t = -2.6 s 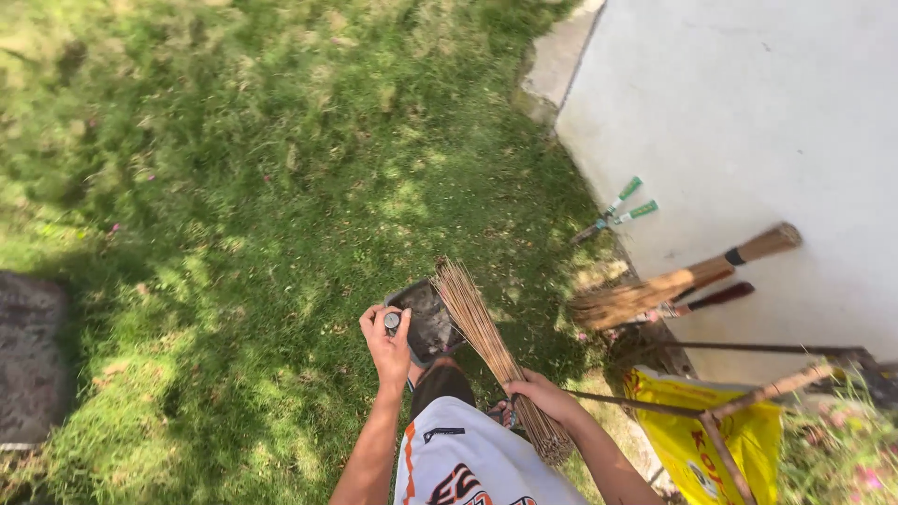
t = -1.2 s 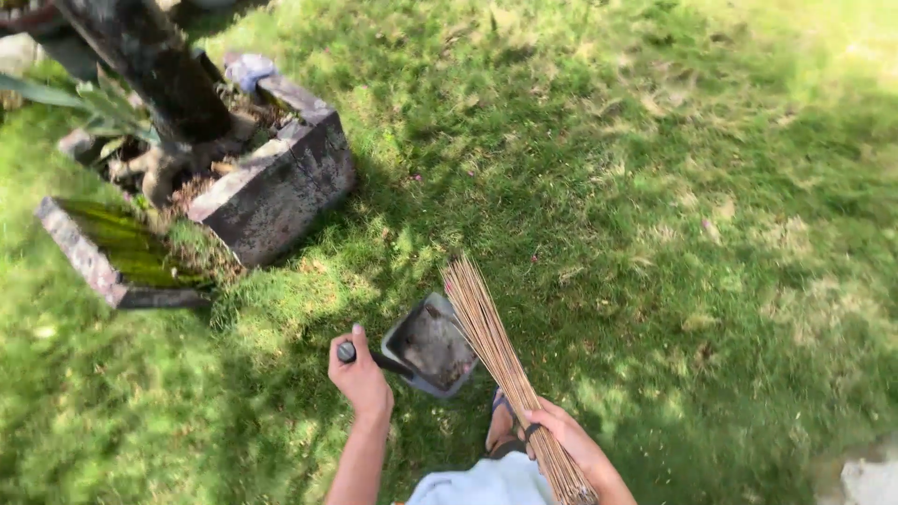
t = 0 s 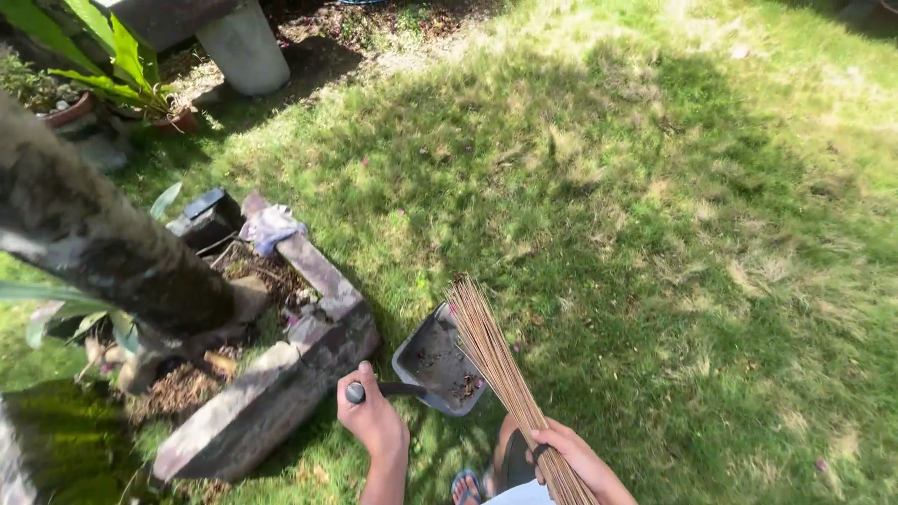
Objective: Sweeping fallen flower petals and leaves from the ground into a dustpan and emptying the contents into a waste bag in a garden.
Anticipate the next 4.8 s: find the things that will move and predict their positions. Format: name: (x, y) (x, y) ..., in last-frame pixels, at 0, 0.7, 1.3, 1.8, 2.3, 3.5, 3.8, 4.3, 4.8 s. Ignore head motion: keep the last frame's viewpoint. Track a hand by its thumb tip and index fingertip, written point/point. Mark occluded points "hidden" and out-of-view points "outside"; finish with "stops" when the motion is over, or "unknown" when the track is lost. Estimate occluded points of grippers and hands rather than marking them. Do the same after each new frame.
long-handled dark dustpan: (439, 365) (424, 116) (359, 17) outside outside outside outside outside outside
brown stick broom: (511, 386) (473, 149) (407, 57) (390, 13) outside outside outside outside (414, 12)
left hand: (360, 368)/(372, 385) (354, 116)/(359, 128) (315, 19)/(320, 26) outside outside outside outside outside outside
right hand: (534, 429)/(518, 425) (481, 161)/(479, 181) (411, 65)/(411, 77) (395, 13)/(393, 31) outside outside outside outside/(405, 4) (403, 13)/(410, 20)

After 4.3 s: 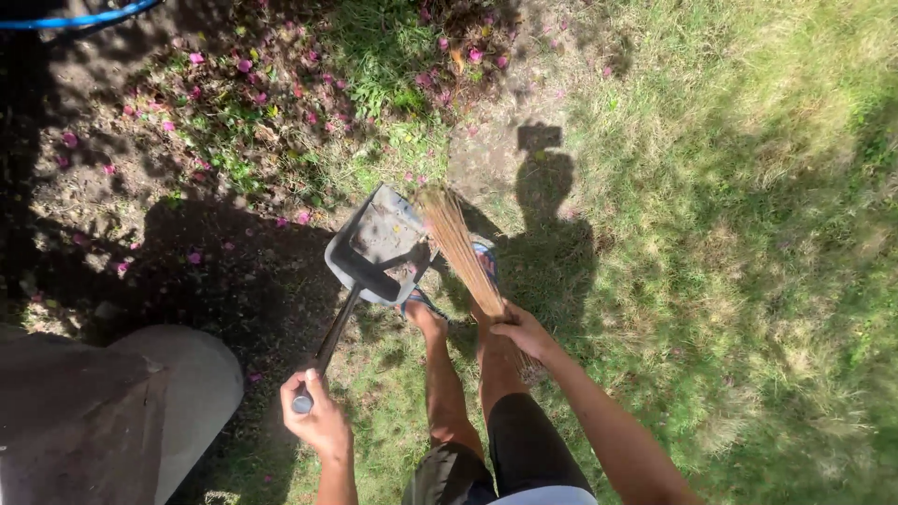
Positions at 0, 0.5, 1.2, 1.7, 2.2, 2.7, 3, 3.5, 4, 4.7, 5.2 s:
long-handled dark dustpan: (380, 248) (325, 275) (307, 279) (300, 292) (289, 299) (293, 307) (283, 310) (279, 317) (276, 322) (304, 412) outside
brown stick broom: (470, 269) (481, 220) (420, 219) (446, 255) (379, 329) (436, 243) (369, 322) (374, 279) (377, 327) (412, 470) (696, 438)
pile of green leaves and petals: (413, 154) (413, 154) (413, 154) (413, 154) (317, 253) (304, 271) (295, 272) (295, 282) (257, 305) (301, 368) (622, 409)
left hand: (307, 374)/(310, 374) (272, 360)/(274, 365) (277, 358)/(282, 369) (281, 367)/(283, 379) (282, 369)/(285, 376) (290, 364)/(292, 370) (283, 367)/(286, 373) (285, 365)/(287, 370) (269, 381)/(274, 389) outside outside
right hand: (490, 325)/(500, 294) (475, 267)/(487, 252) (424, 283)/(434, 254) (459, 313)/(477, 292) (386, 373)/(400, 337) (431, 288)/(451, 255) (373, 371)/(391, 338) (373, 326)/(395, 296) (394, 381)/(409, 339) outside/(435, 468) (658, 480)/(731, 423)

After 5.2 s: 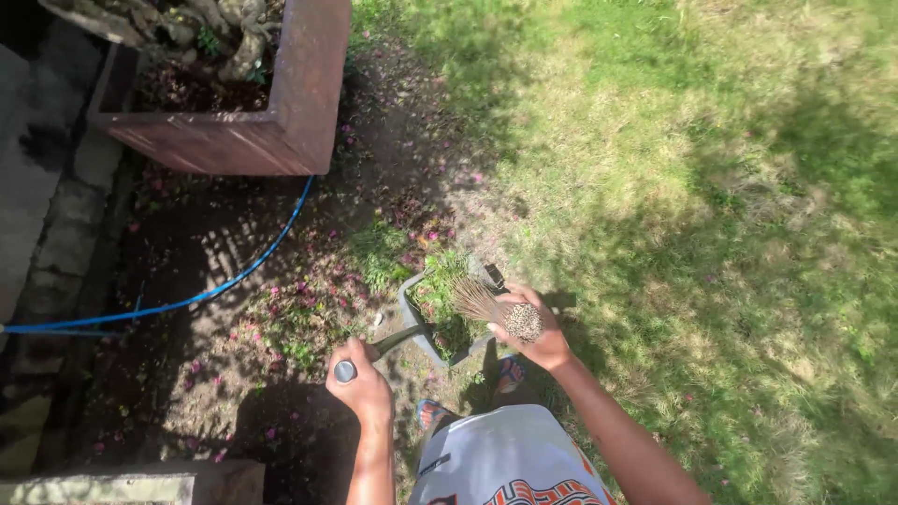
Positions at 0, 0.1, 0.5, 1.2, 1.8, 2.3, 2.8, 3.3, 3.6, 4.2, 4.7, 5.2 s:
long-handled dark dustpan: (438, 317) (465, 303) (634, 239) (891, 284) outside outside outside outside outside hidden hidden hidden
brown stick broom: (494, 307) (524, 297) (670, 267) outside outside outside outside outside outside hidden hidden hidden
pile of green leaves and petals: (443, 292) (469, 279) (630, 237) outside outside outside outside outside hidden hidden hidden hidden
left hand: (350, 343)/(367, 360) (368, 321)/(386, 341) (517, 198)/(527, 227) (865, 159)/(835, 173) outside outside outside outside outside unknown
right hand: (490, 331)/(505, 297) (536, 306)/(527, 286) (645, 271)/(667, 255) (881, 329)/outside outside outside outside outside outside unknown

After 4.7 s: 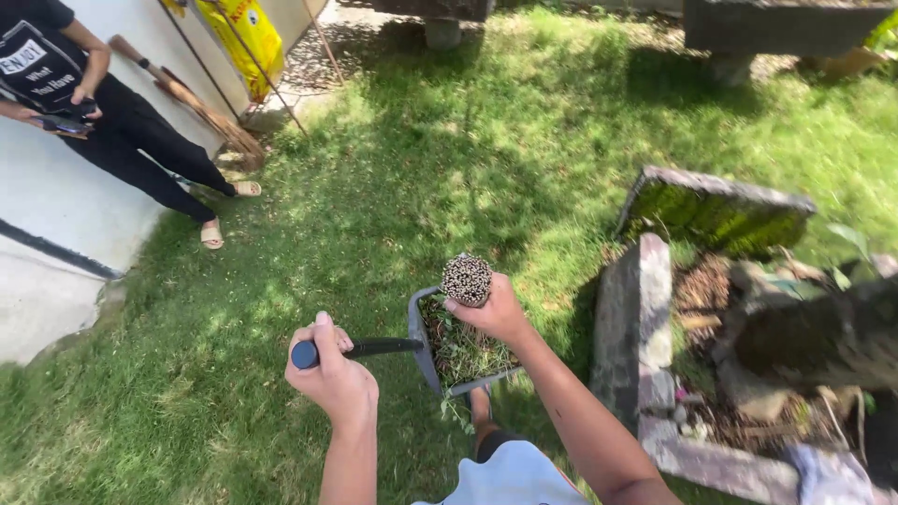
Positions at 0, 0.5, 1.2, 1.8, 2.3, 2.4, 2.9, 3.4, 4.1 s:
long-handled dark dustpan: (457, 344) (407, 156) outside outside outside outside outside outside outside
brown stick broom: (466, 283) (425, 135) outside outside outside outside outside outside outside
pile of green leaves and petals: (466, 344) (414, 154) outside outside outside outside outside outside outside
left hand: (320, 320)/(333, 341) (294, 144)/(307, 158) outside outside outside outside outside outside outside
right hand: (445, 304)/(452, 296) (405, 149)/(415, 143) (341, 5)/outside outside outside outside outside outside outside

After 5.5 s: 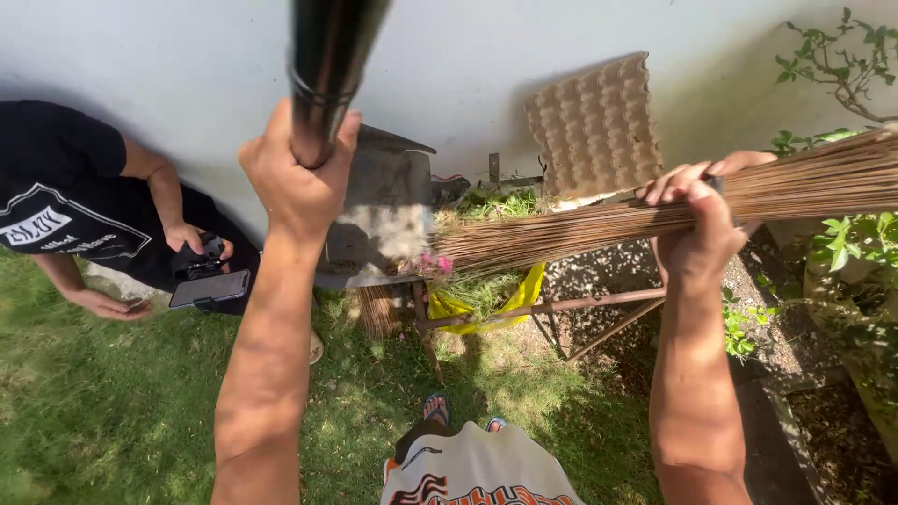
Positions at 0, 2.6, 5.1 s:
long-handled dark dustpan: (372, 210) (319, 451) (305, 476)
brown stick broom: (666, 210) (614, 228) (579, 236)
left hand: (351, 116)/(323, 131) (183, 491)/outside outside
right hand: (693, 178)/(727, 162) (790, 283)/(737, 249) (851, 404)/(796, 365)

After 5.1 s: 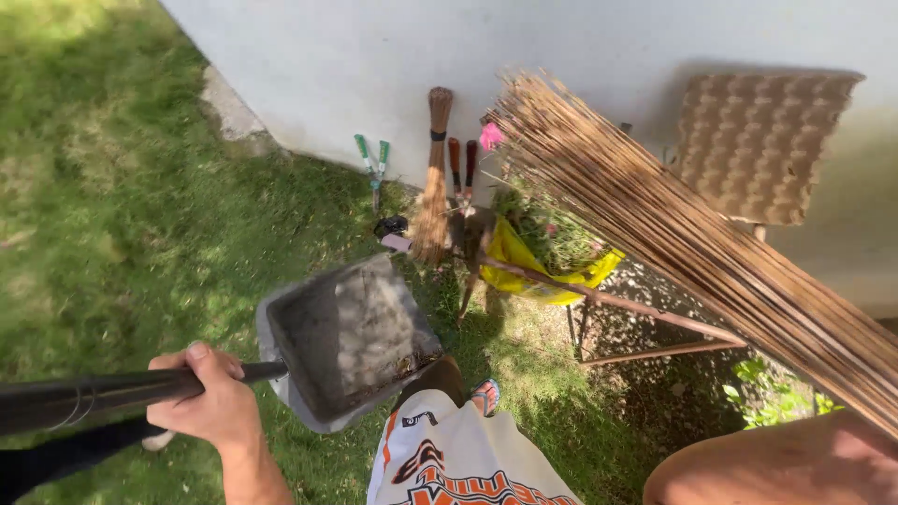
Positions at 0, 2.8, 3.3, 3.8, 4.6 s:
long-handled dark dustpan: (345, 341) (486, 215) (349, 251) (100, 425) outside
brown stick broom: (702, 245) (799, 294) (532, 246) (348, 213) (105, 271)
left hand: (198, 344)/(205, 361) (338, 130)/(332, 157) (65, 279)/(102, 302) outside outside
right hand: outside/(888, 471) outside unknown

